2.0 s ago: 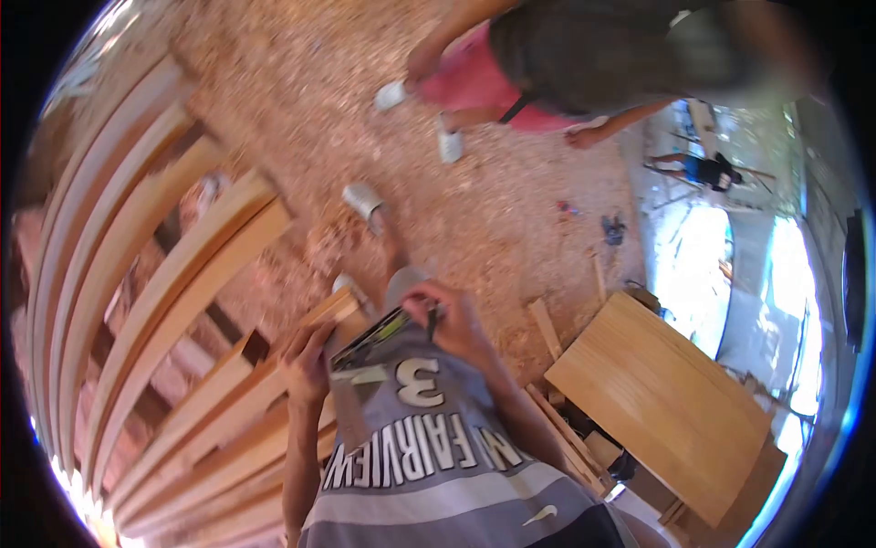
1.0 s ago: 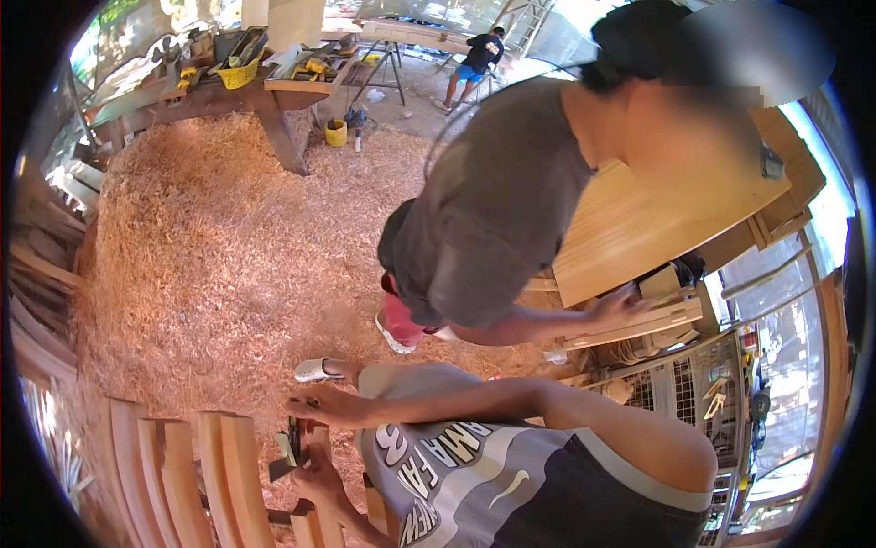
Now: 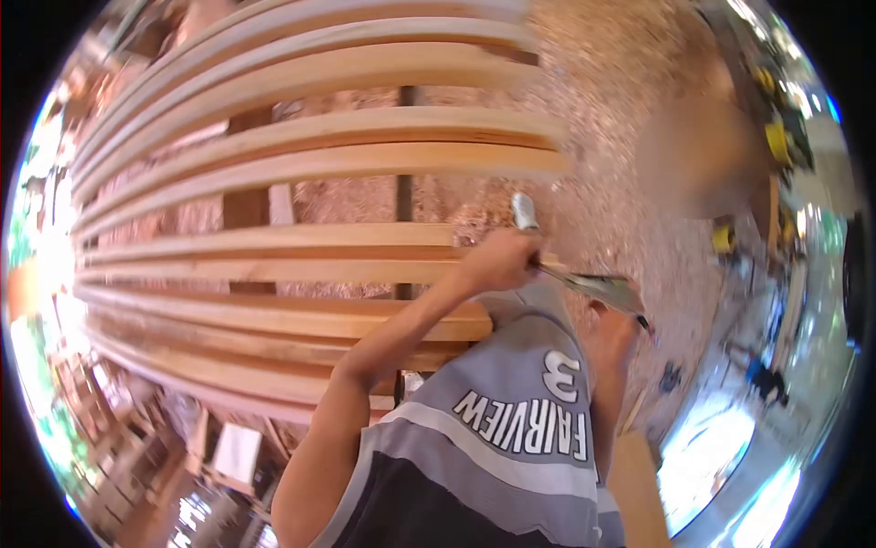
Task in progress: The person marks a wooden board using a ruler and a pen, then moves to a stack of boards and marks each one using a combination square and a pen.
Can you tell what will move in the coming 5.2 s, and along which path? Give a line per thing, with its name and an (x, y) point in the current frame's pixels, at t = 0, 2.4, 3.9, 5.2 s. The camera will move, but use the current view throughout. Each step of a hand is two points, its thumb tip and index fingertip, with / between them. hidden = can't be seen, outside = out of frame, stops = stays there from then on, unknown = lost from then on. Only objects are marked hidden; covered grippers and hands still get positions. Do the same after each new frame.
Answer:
metal combination square: (591, 285) (582, 262) (567, 326) (577, 333)
ballpoint pen with black cap: (639, 321) hidden (628, 283) (627, 284)
left hand: (534, 271)/(532, 260) (556, 272)/(555, 258) (522, 282)/(539, 270) (518, 287)/(535, 270)
right hand: (613, 290)/(604, 281) (617, 297)/(595, 278) (626, 299)/(608, 293) (632, 309)/(610, 296)

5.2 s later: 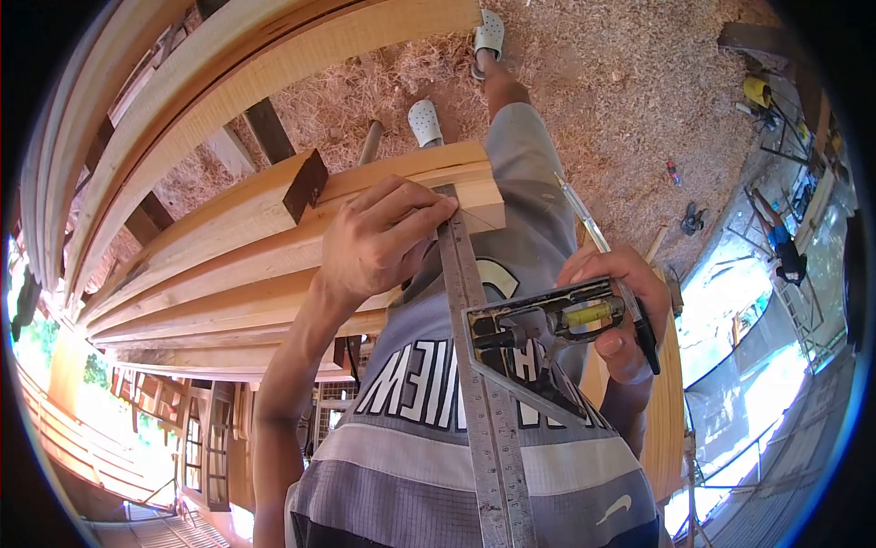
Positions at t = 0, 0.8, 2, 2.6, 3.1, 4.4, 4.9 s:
metal combination square: (500, 349) (499, 350) (499, 350) (497, 349) (496, 350) (505, 339) (781, 213)
ballpoint pen with black cap: (610, 267) (617, 274) (509, 123) (528, 116) (536, 138) (624, 310) (809, 286)
left hand: (426, 230)/(446, 205) (427, 228)/(445, 206) (427, 229)/(446, 207) (428, 225)/(447, 206) (426, 222)/(448, 204) (438, 231)/(453, 200) (581, 297)/(590, 267)
right hand: (595, 351)/(577, 271) (605, 352)/(579, 275) (484, 136)/(483, 152) (499, 125)/(496, 151) (507, 148)/(491, 182) (562, 319)/(546, 314) (799, 242)/(775, 210)

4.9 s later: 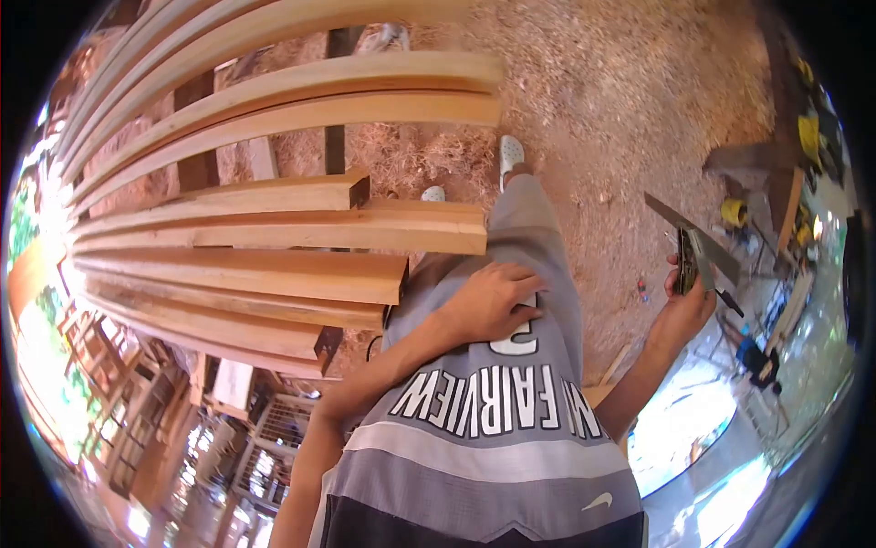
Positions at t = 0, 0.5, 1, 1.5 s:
metal combination square: (691, 249) (545, 79) (596, 107) (660, 59)
ballpoint pen with black cap: (725, 299) (658, 58) (688, 115) (714, 74)
long wooden board with dark end: (226, 200) (226, 200) (226, 200) (211, 220)
left hand: (532, 313)/(541, 290) (477, 273)/(470, 272) (365, 252)/(348, 243) (316, 218)/(323, 188)
right hand: (708, 265)/(688, 250) (607, 47)/(588, 48) (642, 92)/(626, 89) (686, 59)/(673, 59)

